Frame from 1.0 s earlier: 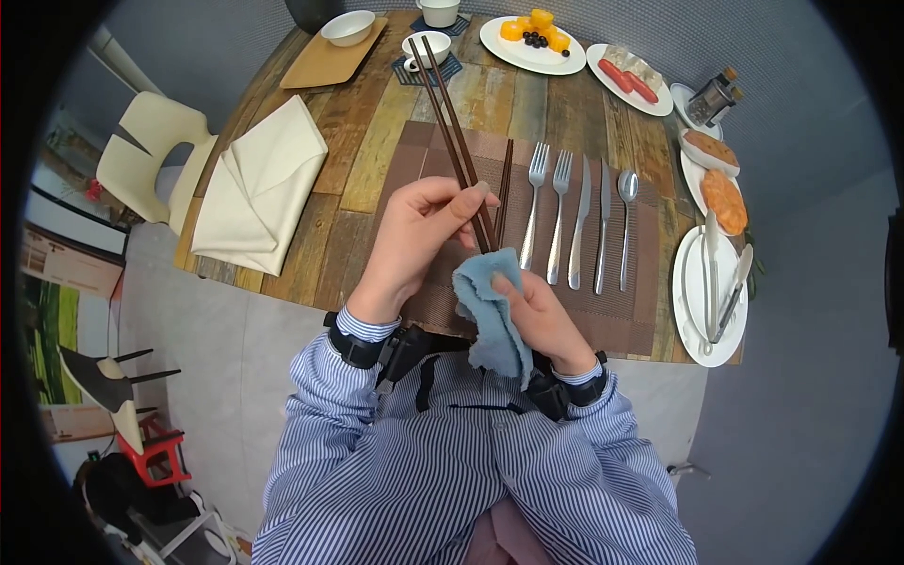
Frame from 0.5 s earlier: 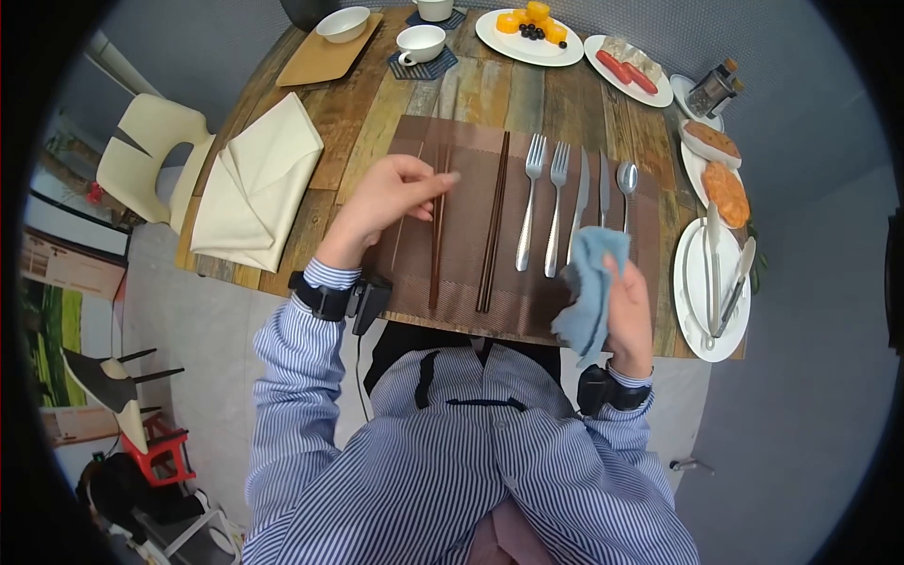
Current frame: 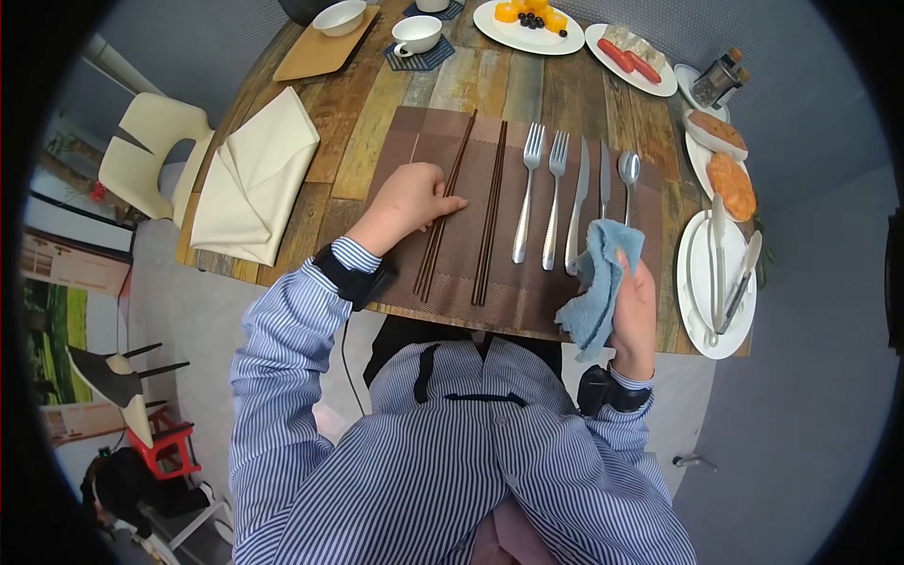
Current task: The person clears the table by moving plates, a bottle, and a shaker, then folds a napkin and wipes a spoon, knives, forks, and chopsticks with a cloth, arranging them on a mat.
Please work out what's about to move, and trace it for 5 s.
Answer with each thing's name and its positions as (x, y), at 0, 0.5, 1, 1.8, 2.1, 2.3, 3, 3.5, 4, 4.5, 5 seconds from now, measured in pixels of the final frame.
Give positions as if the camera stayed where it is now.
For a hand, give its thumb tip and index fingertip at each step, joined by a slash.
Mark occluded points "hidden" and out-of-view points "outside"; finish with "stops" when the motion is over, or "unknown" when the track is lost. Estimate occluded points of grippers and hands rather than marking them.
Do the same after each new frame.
blue cloth: (599, 285) (599, 286) (597, 286) (596, 287) (598, 286) (597, 287) (599, 290) (593, 293) (595, 293) (589, 287) (535, 264)
left hand: (462, 205)/(430, 208) (460, 202)/(429, 205) (460, 195)/(436, 200) (462, 194)/(440, 198) (461, 193)/(439, 198) (461, 195)/(439, 199) (463, 197)/(436, 202) (504, 218)/(474, 218) (499, 219)/(473, 218) (500, 217)/(470, 218) (530, 267)/(527, 237)
right hand: (618, 252)/(593, 255) (619, 254)/(596, 255) (617, 254)/(594, 258) (616, 256)/(592, 257) (616, 256)/(593, 256) (617, 257)/(594, 257) (619, 262)/(594, 261) (614, 260)/(590, 261) (616, 262)/(592, 263) (611, 260)/(592, 252) (545, 263)/(544, 234)

